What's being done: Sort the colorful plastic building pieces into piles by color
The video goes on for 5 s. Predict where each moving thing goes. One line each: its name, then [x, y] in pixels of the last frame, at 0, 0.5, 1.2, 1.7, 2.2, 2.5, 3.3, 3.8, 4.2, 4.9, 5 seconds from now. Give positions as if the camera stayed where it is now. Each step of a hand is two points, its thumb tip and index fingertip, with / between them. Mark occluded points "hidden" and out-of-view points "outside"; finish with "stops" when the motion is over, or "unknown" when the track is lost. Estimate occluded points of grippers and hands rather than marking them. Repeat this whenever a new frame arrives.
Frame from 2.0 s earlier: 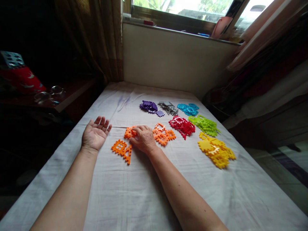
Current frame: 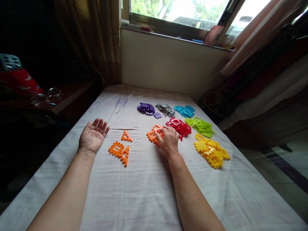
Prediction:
orange triangle piece: [126, 137] [126, 137] [164, 132] [163, 133] hidden hidden hidden hidden hidden hidden hidden
orange triangle piece: [125, 157] [125, 157] [125, 157] [125, 157] [128, 152] [140, 142] [168, 137] [168, 137] hidden hidden hidden
orange square window piece: [116, 149] [116, 149] [116, 149] [116, 149] [116, 149] [116, 149] [116, 149] [117, 148] [157, 131] hidden hidden
left hand: [91, 121]/[96, 120] [91, 121]/[96, 120] [91, 122]/[97, 120] [90, 122]/[97, 120] [91, 121]/[96, 120] [91, 121]/[96, 121] [91, 121]/[96, 120] [91, 122]/[96, 120] [90, 121]/[96, 120] [128, 144]/[123, 133] [128, 145]/[123, 134]
right hand: [157, 132]/[158, 133] [131, 140]/[131, 139] [166, 133]/[164, 133] [164, 135]/[161, 133] [127, 159]/[127, 150] [141, 145]/[139, 135] [171, 136]/[169, 134] [118, 154]/[119, 146] [153, 133]/[157, 128] [172, 146]/[170, 141] [173, 147]/[170, 142]

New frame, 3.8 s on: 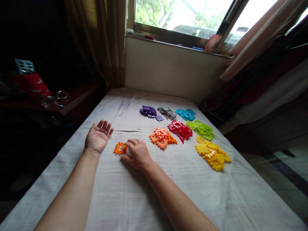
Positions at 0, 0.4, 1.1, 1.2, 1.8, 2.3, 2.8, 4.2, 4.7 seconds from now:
orange square window piece: [121, 149] [160, 133] hidden hidden hidden hidden hidden hidden hidden
pile of yellow pieces: [213, 154] [213, 154] [213, 154] [213, 154] [203, 151] [160, 137] [145, 156] stops
pile of lime green pieces: [201, 130] [201, 130] [201, 130] [201, 130] [201, 130] [201, 130] [200, 129] [176, 139] [176, 139]
pile of light blue pieces: [186, 114] [186, 114] [186, 114] [186, 114] [186, 114] [186, 114] [186, 114] [166, 113] [148, 117]
pile of red pieces: [180, 130] [180, 130] [180, 130] [180, 130] [180, 130] [176, 123] [157, 135] stops
pile of grey pieces: [167, 114] [167, 114] [167, 114] [167, 114] [167, 114] [167, 114] [167, 114] [159, 114] [143, 108]
pile of purple pieces: [149, 112] [149, 112] [149, 112] [149, 112] [149, 112] [149, 112] [149, 112] [149, 112] [134, 108]
pile of orange pieces: hidden hidden [162, 138] [162, 138] [162, 138] [148, 132] [133, 127] stops
left hand: [96, 123]/[102, 122] [96, 122]/[101, 122] [131, 145]/[126, 135] [131, 146]/[126, 136] [128, 145]/[127, 138] [127, 145]/[124, 135] [125, 146]/[122, 136] [123, 150]/[123, 134] [126, 147]/[123, 134]
right hand: [122, 155]/[123, 147] [156, 135]/[159, 130] [174, 148]/[172, 143] [175, 149]/[172, 144] [208, 142]/[208, 142] [159, 129]/[161, 125] [206, 122]/[205, 121] [164, 110]/[163, 106] [139, 116]/[138, 109]

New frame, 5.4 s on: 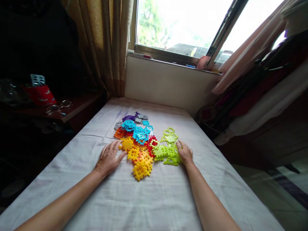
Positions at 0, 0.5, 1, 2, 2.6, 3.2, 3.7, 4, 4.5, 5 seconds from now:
pile of yellow pieces: [139, 160] [139, 160] [139, 160] [139, 160] [135, 165] [131, 167] stops
pile of lime green pieces: [168, 150] [140, 142] [139, 148] [135, 149] hidden hidden hidden hidden hidden hidden
pile of purple pieces: [130, 118] [130, 118] [130, 118] [130, 118] [130, 118] [130, 118] [130, 118] [126, 115] [130, 118] [132, 126]
heap of mixed-color pieces: hidden hidden hidden [131, 145] [132, 142] [132, 142] [134, 135] [133, 145] stops
left hand: [124, 152]/[121, 141] [124, 152]/[120, 139] [124, 154]/[119, 139] [123, 152]/[120, 138] [128, 158]/[129, 145] [125, 127]/[118, 122] [131, 117]/[133, 118] [123, 113]/[120, 113] [136, 113]/[133, 117] [133, 134]/[132, 125]
right hand: [176, 143]/[174, 140] [133, 131]/[136, 127] [165, 126]/[168, 124] [133, 157]/[135, 137] [133, 132]/[136, 125] [141, 130]/[145, 127] [144, 119]/[146, 117] [157, 131]/[156, 130] [157, 132]/[154, 132] [152, 142]/[154, 135]

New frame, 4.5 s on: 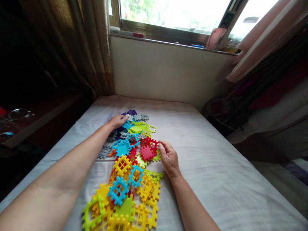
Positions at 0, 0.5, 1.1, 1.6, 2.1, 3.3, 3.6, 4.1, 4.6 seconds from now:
pile of yellow pieces: [128, 205] [128, 205] [134, 172] hidden hidden hidden hidden hidden hidden
pile of purple pieces: [123, 124] [122, 142] [113, 147] hidden hidden hidden hidden hidden hidden
heap of mixed-color pieces: [130, 160] [129, 180] [127, 171] [133, 154] [130, 169] [129, 163] [125, 185] [126, 189] [127, 187]
yellow square window piece: hidden hidden hidden hidden hidden hidden outside outside [140, 225]
lime green square frame piece: [93, 212] [93, 212] [93, 212] [93, 212] [93, 212] [93, 212] [93, 212] outside [109, 217]
left hand: [130, 117]/[126, 121] [123, 161]/[123, 139] [127, 183]/[130, 162] [112, 154]/[108, 140] [129, 177]/[121, 151] [110, 169]/[106, 157] [104, 197]/[103, 175] [119, 206]/[110, 176] [113, 202]/[115, 186]
right hand: [160, 145]/[157, 142] [155, 163]/[157, 149] [138, 167]/[144, 150] [161, 149]/[164, 142] [140, 161]/[143, 147] [147, 163]/[149, 153] [156, 178]/[154, 169] [137, 212]/[137, 192] [143, 211]/[145, 186]

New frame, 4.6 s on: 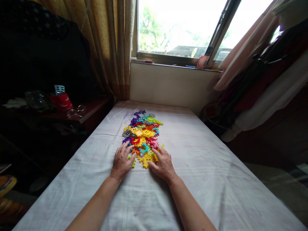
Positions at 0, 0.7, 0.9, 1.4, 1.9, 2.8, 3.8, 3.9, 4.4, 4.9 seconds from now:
yellow square frame piece: hidden [157, 156] [159, 156] [169, 151] [177, 153] [177, 144] [177, 144] [177, 144] hidden hidden
yellow square window piece: [149, 161] [149, 162] [149, 162] [149, 162] [149, 162] [179, 152] [178, 143] [178, 143] [178, 143] hidden
yellow arch frame piece: hidden [139, 161] [139, 162] [137, 157] [135, 160] [135, 160] [135, 159] [137, 158] [183, 144] [181, 145]
left hand: [134, 153]/[134, 146] [138, 164]/[139, 161] [138, 164]/[139, 163] [133, 155]/[136, 155] [132, 152]/[133, 151] [124, 149]/[124, 146] [125, 149]/[126, 145] [125, 149]/[126, 145] [135, 155]/[136, 147] [131, 149]/[130, 143]
right hand: [150, 161]/[151, 149] [158, 162]/[153, 154] [159, 160]/[155, 153] [173, 147]/[170, 147] [172, 148]/[170, 149] [184, 146]/[183, 144] [134, 168]/[134, 162] [136, 165]/[135, 163] [182, 145]/[182, 145] [160, 145]/[158, 143]

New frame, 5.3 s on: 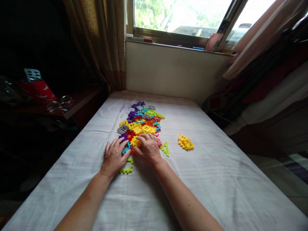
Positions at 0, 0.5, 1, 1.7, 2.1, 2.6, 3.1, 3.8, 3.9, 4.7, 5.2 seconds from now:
yellow building piece: [137, 141] [193, 138] [183, 140] [188, 143] [188, 143] hidden hidden hidden hidden hidden hidden
yellow triangle piece: hidden [140, 139] [140, 139] [140, 139] [141, 140] [184, 132] [191, 142] [191, 142] [191, 142] hidden hidden
yellow solid square piece: hidden [137, 142] [137, 142] [137, 142] [137, 142] [137, 142] [137, 142] [139, 144] [141, 144] [187, 135] [189, 140]
light blue square frame piece: [144, 149] [144, 149] [142, 156] [140, 159] stops
left hand: [128, 150]/[128, 141] [136, 157]/[139, 147] [134, 157]/[137, 155] [135, 156]/[136, 157] [127, 146]/[128, 151] [128, 146]/[129, 152] [134, 152]/[134, 144] [136, 156]/[136, 142] [136, 157]/[135, 142] [135, 156]/[135, 143] [135, 157]/[137, 146]
right hand: [134, 146]/[135, 139] [190, 140]/[194, 137] [180, 140]/[178, 137] [149, 147]/[147, 145] [137, 143]/[139, 140] [187, 132]/[184, 134] [197, 139]/[196, 139] [140, 149]/[140, 143] [140, 149]/[141, 141] [191, 134]/[189, 132] [159, 135]/[156, 130]

